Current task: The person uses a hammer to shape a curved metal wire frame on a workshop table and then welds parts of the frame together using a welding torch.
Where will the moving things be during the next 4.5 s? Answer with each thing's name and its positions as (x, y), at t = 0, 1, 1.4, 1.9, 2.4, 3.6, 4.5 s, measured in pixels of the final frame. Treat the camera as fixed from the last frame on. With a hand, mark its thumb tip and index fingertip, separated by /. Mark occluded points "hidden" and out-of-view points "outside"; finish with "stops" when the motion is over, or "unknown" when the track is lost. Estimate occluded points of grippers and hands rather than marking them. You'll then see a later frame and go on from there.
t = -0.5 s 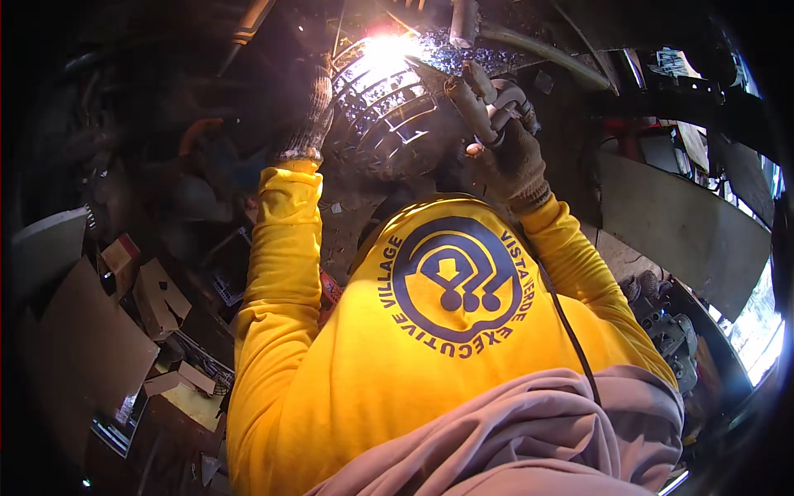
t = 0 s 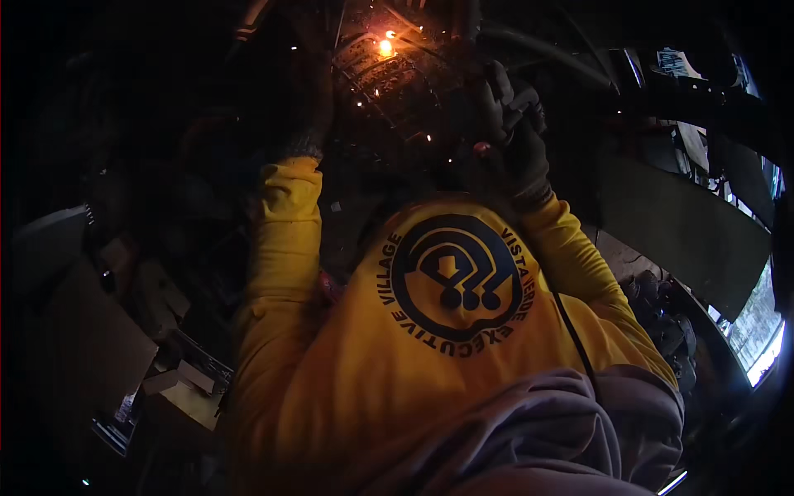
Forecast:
welding electrode holder: (489, 105) (474, 98) (477, 96) (481, 94) (481, 94) (502, 76) (725, 168)
curved metal wire frame: (390, 105) (387, 109) (386, 108) (384, 107) (384, 106) (382, 104) (355, 121)
left hand: (325, 63)/(317, 60) (330, 64)/(315, 56) (332, 63)/(319, 61) (320, 58)/(320, 59) (327, 51)/(323, 60) (320, 54)/(314, 55) (299, 69)/(293, 71)
right hand: (475, 144)/(489, 109) (467, 141)/(484, 101) (468, 138)/(479, 106) (474, 140)/(489, 104) (472, 142)/(489, 111) (500, 112)/(483, 107) (698, 147)/(700, 148)

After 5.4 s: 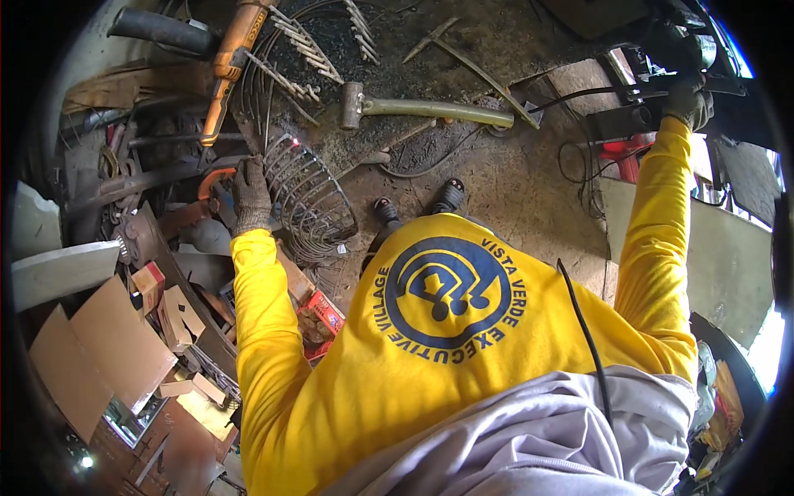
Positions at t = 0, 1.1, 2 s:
curved metal wire frame: (308, 190) (322, 182) (312, 187)
slim metal chipping hammer: (478, 69) (443, 38) (301, 171)
left hand: (256, 162)/(251, 158) (273, 149)/(271, 149) (270, 150)/(274, 151)
right hand: (696, 71)/(693, 81) (460, 71)/(478, 61) (326, 187)/(334, 170)

